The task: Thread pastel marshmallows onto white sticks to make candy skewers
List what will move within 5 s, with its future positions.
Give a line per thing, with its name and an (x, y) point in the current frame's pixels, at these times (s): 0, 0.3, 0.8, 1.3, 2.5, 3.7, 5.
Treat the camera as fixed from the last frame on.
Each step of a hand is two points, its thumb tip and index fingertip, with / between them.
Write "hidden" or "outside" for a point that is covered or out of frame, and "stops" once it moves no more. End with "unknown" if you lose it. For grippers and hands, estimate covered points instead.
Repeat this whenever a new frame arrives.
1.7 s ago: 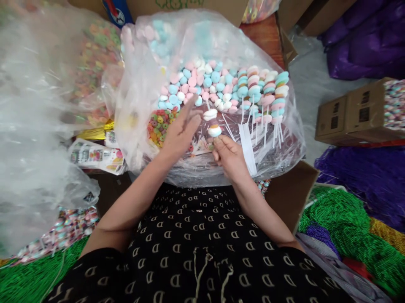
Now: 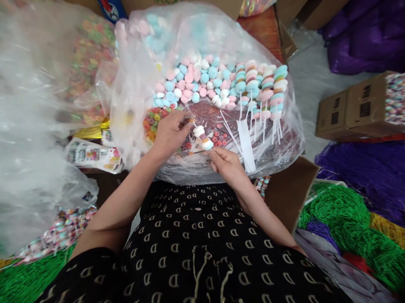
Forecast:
white stick with marshmallows and gummy rings: (203, 138) (204, 138) (201, 137) (211, 133) (199, 139) (205, 127) (216, 105)
blue marshmallow: hidden hidden hidden hidden hidden (195, 97) (200, 116)
orange gummy ring: (192, 121) (196, 124) (199, 123) (207, 118) (194, 126) (201, 112) (215, 84)
left hand: (188, 125)/(193, 120) (189, 128)/(198, 124) (191, 129)/(202, 122) (177, 139)/(179, 138) (189, 119)/(188, 119) unknown
right hand: (206, 149)/(203, 159) (205, 148)/(202, 157) (202, 146)/(202, 158) (211, 145)/(206, 153) (200, 151)/(199, 162) (204, 144)/(202, 148) (209, 126)/(207, 133)

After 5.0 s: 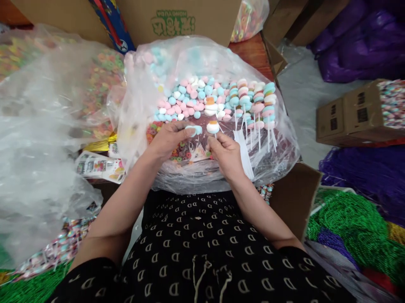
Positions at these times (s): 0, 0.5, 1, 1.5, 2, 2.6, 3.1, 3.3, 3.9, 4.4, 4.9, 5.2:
white stick with marshmallows and gummy rings: (212, 119) (208, 124) (215, 129) (206, 154) (206, 156) (203, 152) (199, 148) (199, 149) (225, 115) (255, 93) stops
blue marshmallow: (197, 130) (203, 138) (195, 137) (195, 135) (196, 137) (195, 138) (190, 132) (193, 133) (223, 95) (255, 74) (252, 75) (252, 75)
orange gummy ring: (210, 101) (205, 107) (213, 113) (201, 142) (199, 144) (198, 143) (194, 138) (195, 139) hidden hidden hidden hidden
left hand: (198, 129)/(195, 128) (201, 134)/(203, 133) (200, 133)/(199, 132) (196, 133)/(198, 127) (198, 140)/(201, 131) (194, 139)/(201, 134) (180, 118)/(193, 123) (190, 116)/(196, 128) (185, 120)/(187, 116) (178, 126)/(178, 123) (182, 129)/(183, 127) (200, 140)/(203, 135)
right hand: (207, 137)/(206, 144) (202, 141)/(207, 144) (216, 146)/(209, 153) (213, 169)/(208, 175) (213, 169)/(208, 177) (207, 165)/(202, 173) (204, 162)/(200, 170) (202, 163)/(202, 171) (228, 138)/(226, 150) (256, 118)/(252, 114) (234, 150)/(232, 150) (229, 153)/(226, 155)

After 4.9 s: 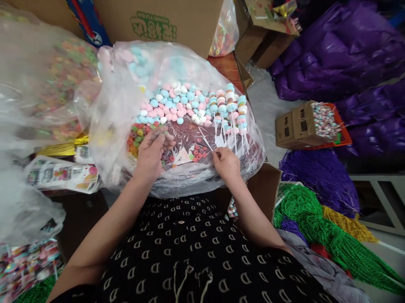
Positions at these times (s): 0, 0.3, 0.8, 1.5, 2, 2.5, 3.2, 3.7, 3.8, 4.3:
white skewer stick: (207, 141) (206, 148) (204, 149) (191, 121) (190, 119) (197, 130) (196, 133) (184, 149) (184, 149) (184, 153)
blue marshmallow: (180, 120) (180, 120) (180, 120) (180, 120) (181, 119) (182, 131) (171, 136) (174, 135) (174, 136) (178, 142)
pink marshmallow: hidden hidden hidden hidden (174, 118) (178, 129) hidden hidden hidden hidden
left hand: (166, 132)/(166, 130) (184, 143)/(186, 139) (192, 156)/(196, 152) (173, 121)/(175, 120) (172, 121)/(174, 120) (177, 126)/(183, 126) (173, 128)/(175, 130) (173, 129)/(179, 128) (178, 134)/(181, 129) (182, 143)/(183, 136)
right hand: (215, 153)/(213, 153) (210, 156)/(208, 157) (214, 143)/(214, 145) (190, 122)/(186, 129) (185, 121)/(184, 122) (181, 132)/(183, 132) (188, 140)/(180, 138) (183, 156)/(182, 166) (184, 156)/(182, 166) (183, 158)/(187, 170)

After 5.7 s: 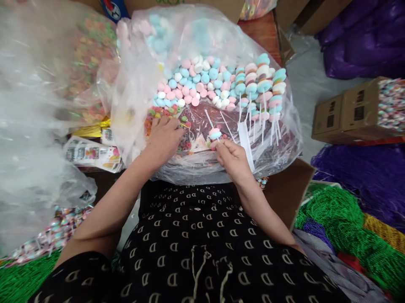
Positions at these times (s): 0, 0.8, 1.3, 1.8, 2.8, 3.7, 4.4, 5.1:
white skewer stick: (214, 130) (197, 142) (198, 144) (202, 144) (199, 143) (198, 142) (198, 143) (200, 135)
blue marshmallow: (216, 136) (201, 148) (201, 149) (204, 146) (203, 149) (202, 148) (200, 148) (202, 138)
pink marshmallow: (214, 131) (199, 144) (199, 145) (202, 142) (201, 146) (200, 145) (199, 144) (200, 135)
green gummy ring: hidden (184, 122) (187, 125) (191, 130) (199, 142) (199, 141) (198, 142) hidden
left hand: (184, 134)/(181, 139) (185, 123)/(183, 122) (187, 126)/(187, 125) (196, 136)/(198, 136) (186, 118)/(181, 122) (189, 118)/(185, 124) (192, 125)/(187, 127) (200, 121)/(204, 130)
right hand: (213, 142)/(210, 150) (202, 156)/(198, 164) (203, 157)/(199, 166) (201, 151)/(198, 159) (203, 156)/(201, 164) (203, 155)/(199, 162) (200, 154)/(194, 162) (199, 142)/(197, 151)

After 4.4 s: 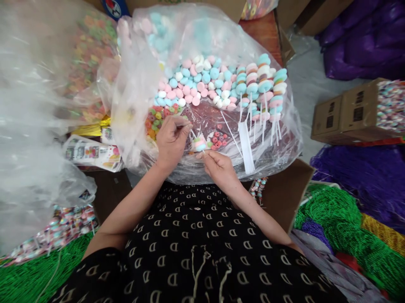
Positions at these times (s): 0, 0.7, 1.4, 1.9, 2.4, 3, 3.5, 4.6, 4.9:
white skewer stick: (198, 143) (201, 135) (204, 100) (212, 104) (209, 120) (204, 142) (201, 142) (221, 133) (218, 134)
blue marshmallow: (201, 147) (202, 138) (207, 121) (212, 106) (210, 125) (207, 147) (203, 146) (222, 138) (220, 140)
pink marshmallow: (199, 144) (201, 135) (206, 116) (211, 101) (209, 120) (205, 144) (202, 143) (221, 135) (219, 137)
pair of pink marshmallows: hidden hidden hidden (199, 118) (190, 122) (192, 121) (197, 126) (219, 124) (217, 125)
green gummy ring: (198, 141) hidden hidden hidden (208, 117) hidden hidden (221, 132) (218, 133)
left hand: (193, 124)/(188, 127) (200, 121)/(204, 130) (185, 98)/(188, 95) (199, 114)/(199, 115) (197, 119)/(193, 115) (194, 117)/(194, 111) (198, 126)/(202, 118) (190, 126)/(180, 131) (185, 129)/(179, 132)
right hand: (201, 154)/(195, 161) (200, 142)/(197, 151) (195, 104)/(196, 106) (200, 114)/(204, 121) (206, 133)/(200, 139) (209, 156)/(202, 161) (203, 153)/(196, 159) (221, 141)/(213, 149) (218, 142)/(213, 153)

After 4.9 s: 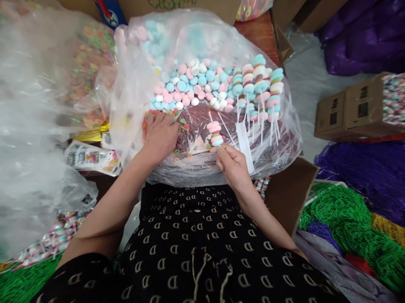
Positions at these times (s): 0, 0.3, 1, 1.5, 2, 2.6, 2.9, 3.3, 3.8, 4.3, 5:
white skewer stick: (216, 136) (210, 140) (196, 146) (205, 141) (205, 140) (204, 139) (214, 136) (214, 136) (201, 144) stops
blue marshmallow: (218, 142) (211, 145) (200, 152) (208, 147) (208, 147) (207, 146) (217, 144) (217, 143) (204, 150) stops
pink marshmallow: (216, 139) (210, 142) (198, 149) (207, 144) (207, 143) (206, 143) (216, 140) (215, 139) (202, 147) stops
pair of pink marshmallows: (214, 127) (206, 131) (192, 140) (202, 133) (202, 134) (201, 132) (212, 128) (212, 128) (197, 137) stops
green gummy ring: (216, 136) (209, 139) (207, 140) (206, 141) hidden hidden hidden hidden hidden hidden hidden
green gummy ring: hidden hidden (183, 125) (199, 127) (199, 127) (198, 126) (210, 121) (209, 122) (195, 132) (193, 132) hidden
left hand: (184, 132)/(178, 135) (180, 134)/(178, 135) (182, 126)/(182, 121) (182, 119)/(187, 112) (187, 125)/(188, 126) (189, 115)/(185, 116) (202, 130)/(206, 129) (178, 135)/(181, 135) (181, 131)/(182, 132) (183, 114)/(175, 120) (198, 129)/(190, 130)
right hand: (215, 144)/(211, 155) (210, 150)/(206, 159) (199, 157)/(198, 166) (206, 151)/(204, 160) (207, 151)/(204, 159) (205, 151)/(204, 160) (215, 148)/(212, 158) (215, 147)/(213, 157) (202, 156)/(200, 165) stops

